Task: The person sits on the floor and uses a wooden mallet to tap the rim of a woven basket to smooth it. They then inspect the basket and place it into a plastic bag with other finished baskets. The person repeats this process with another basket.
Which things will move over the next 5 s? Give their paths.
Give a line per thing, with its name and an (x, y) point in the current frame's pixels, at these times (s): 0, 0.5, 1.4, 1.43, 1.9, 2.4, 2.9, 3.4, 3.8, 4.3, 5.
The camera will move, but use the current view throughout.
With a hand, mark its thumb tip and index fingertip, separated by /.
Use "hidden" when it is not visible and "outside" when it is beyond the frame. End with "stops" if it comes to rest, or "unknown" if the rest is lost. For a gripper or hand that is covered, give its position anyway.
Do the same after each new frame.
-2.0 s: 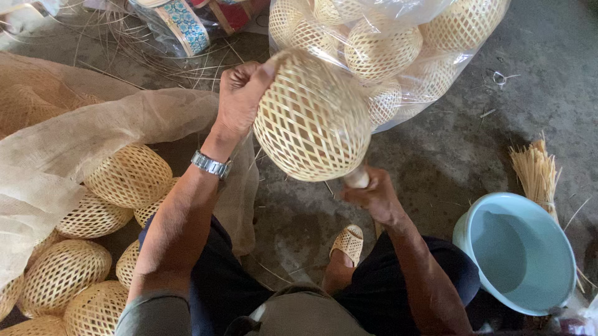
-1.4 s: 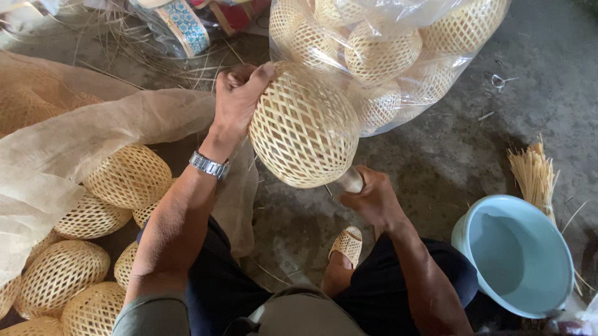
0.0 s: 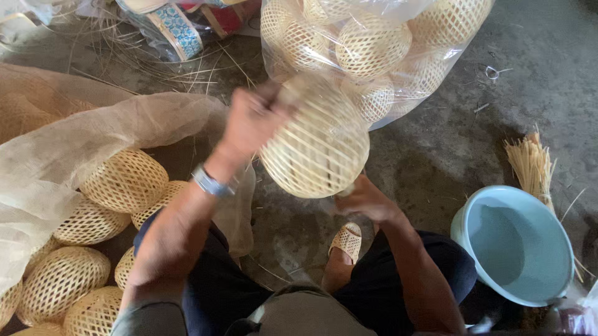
woven bamboo basket: (314, 137) (300, 143) (310, 112) (310, 111) (290, 108) (299, 119) (295, 111) (258, 100) (254, 101) (263, 113) (318, 129)
wooden mallet stick: (345, 190) (334, 198) (352, 162) (353, 158) (336, 169) (338, 165) (338, 159) (327, 167) (304, 234) (307, 261) (307, 261)
left hand: (295, 108)/(290, 112) (278, 95)/(285, 105) (267, 78)/(266, 98) (266, 77)/(267, 97) (242, 61)/(245, 82) (264, 79)/(267, 92) (253, 67)/(251, 92) (193, 63)/(212, 74) (190, 65)/(212, 60) (203, 77)/(228, 78) (261, 104)/(273, 106)
right hand: (339, 204)/(325, 167) (328, 221)/(320, 206) (342, 159)/(354, 155) (344, 154)/(357, 154) (337, 198)/(337, 193) (341, 168)/(348, 168) (341, 155)/(351, 159) (328, 183)/(340, 170) (301, 241)/(307, 232) (300, 184)/(308, 174) (370, 137)/(357, 114)

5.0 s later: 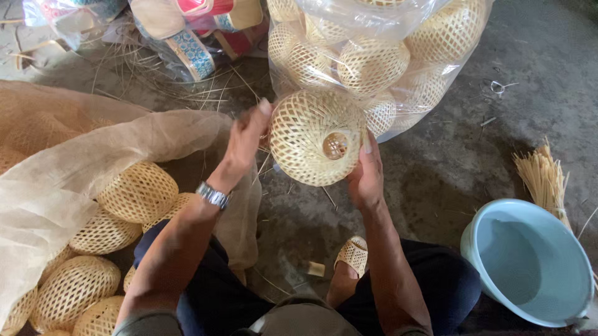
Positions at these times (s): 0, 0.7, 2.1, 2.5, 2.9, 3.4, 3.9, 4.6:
left hand: (262, 113)/(275, 115) (308, 149)/(285, 93) (314, 158)/(283, 107) (316, 154)/(281, 105) (316, 148)/(279, 103) (318, 147)/(281, 103) (319, 148)/(280, 105) (313, 152)/(286, 102)
right hand: (368, 142)/(355, 121) (343, 161)/(363, 123) (333, 163)/(361, 124) (336, 160)/(360, 124) (334, 153)/(361, 123) (335, 150)/(362, 123) (335, 149)/(361, 123) (328, 156)/(367, 101)

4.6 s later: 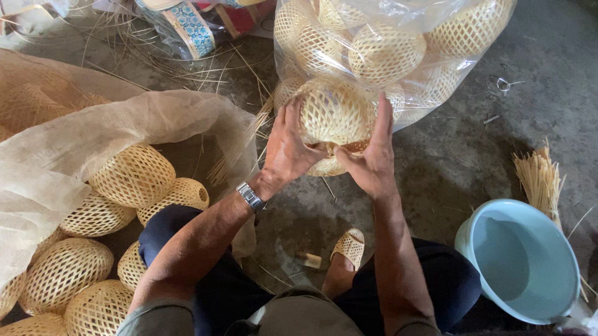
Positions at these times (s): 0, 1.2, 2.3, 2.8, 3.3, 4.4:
left hand: (323, 145)/(298, 91) (329, 144)/(291, 92) (320, 136)/(286, 90) (326, 141)/(294, 91) (329, 140)/(301, 86) (329, 139)/(301, 89)
right hand: (338, 150)/(384, 96) (335, 141)/(370, 101) (328, 142)/(378, 100) (333, 136)/(370, 102) (339, 135)/(378, 102) (344, 131)/(378, 100)

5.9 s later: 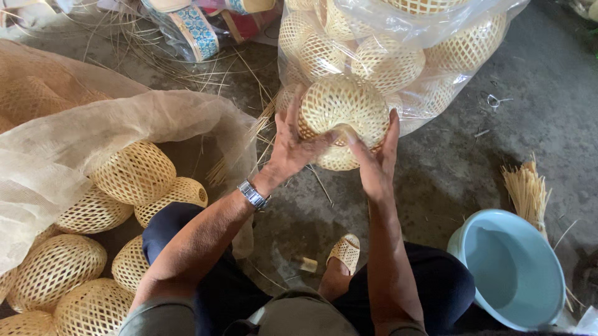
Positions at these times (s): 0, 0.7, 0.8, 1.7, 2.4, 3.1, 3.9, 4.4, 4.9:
woven bamboo basket: (343, 121) (343, 116) (342, 118) (341, 123) (344, 123) (349, 121) (470, 101) outside hidden
clear plastic bag of baskets: (391, 60) (391, 60) (391, 60) (391, 60) (391, 60) (391, 60) (391, 60) (391, 60) (407, 12)
left hand: (334, 144)/(300, 89) (335, 128)/(303, 74) (327, 129)/(305, 90) (337, 138)/(303, 95) (318, 117)/(308, 89) (290, 103)/(326, 111) (298, 99)/(302, 106) outside/(304, 6) outside
right hand: (350, 138)/(394, 111) (364, 131)/(401, 99) (371, 128)/(394, 102) (353, 137)/(387, 103) (387, 132)/(392, 111) (388, 157)/(392, 125) (464, 159)/(484, 142) outside unknown

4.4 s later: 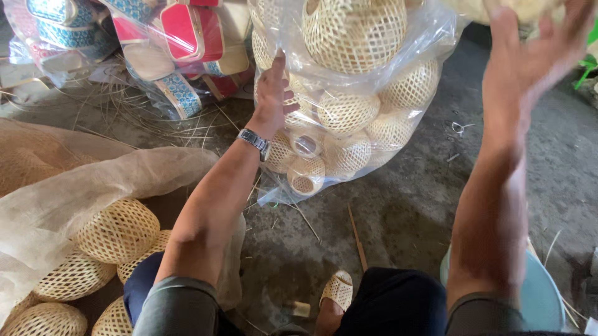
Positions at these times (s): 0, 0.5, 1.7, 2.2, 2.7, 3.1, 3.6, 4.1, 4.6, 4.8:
woven bamboo basket: (115, 230) (115, 230) (115, 230) (115, 230) (115, 230) (115, 230) (115, 230) (115, 230) (115, 230) outside
clear plastic bag of baskets: (350, 89) (359, 72) hidden (352, 80) (354, 82) (287, 112) stops
left hand: (280, 55)/(279, 69) (300, 37)/(298, 47) unknown

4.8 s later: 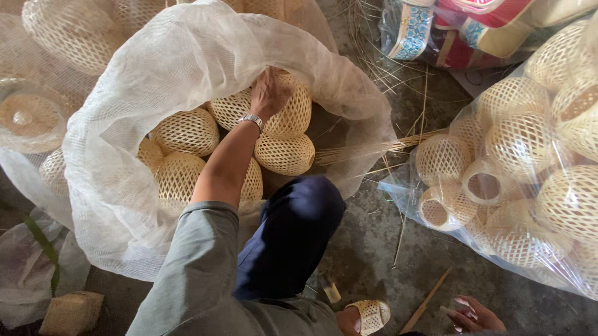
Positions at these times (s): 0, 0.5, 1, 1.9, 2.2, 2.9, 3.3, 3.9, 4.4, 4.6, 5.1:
woven bamboo basket: (286, 105) (287, 117) (454, 169) (563, 283) (548, 274) (545, 255) (550, 254) (553, 252) (527, 273) (529, 274) (537, 281)
left hand: (289, 87)/(278, 65) (298, 134)/(290, 94) (410, 225)/(462, 197) (552, 304)/(594, 253) (550, 315)/(577, 238) (552, 260)/(552, 203) (522, 208)/(537, 211) (501, 194)/(526, 224) (504, 206)/(529, 235) (507, 206)/(528, 233) (527, 214)/(534, 225)
right hand: (443, 301)/(448, 291) (448, 301)/(453, 289) (502, 265)/(477, 244) outside/(583, 272) outside/(566, 265) outside/(591, 277) outside/(594, 288) outside outside outside outside/(597, 291)

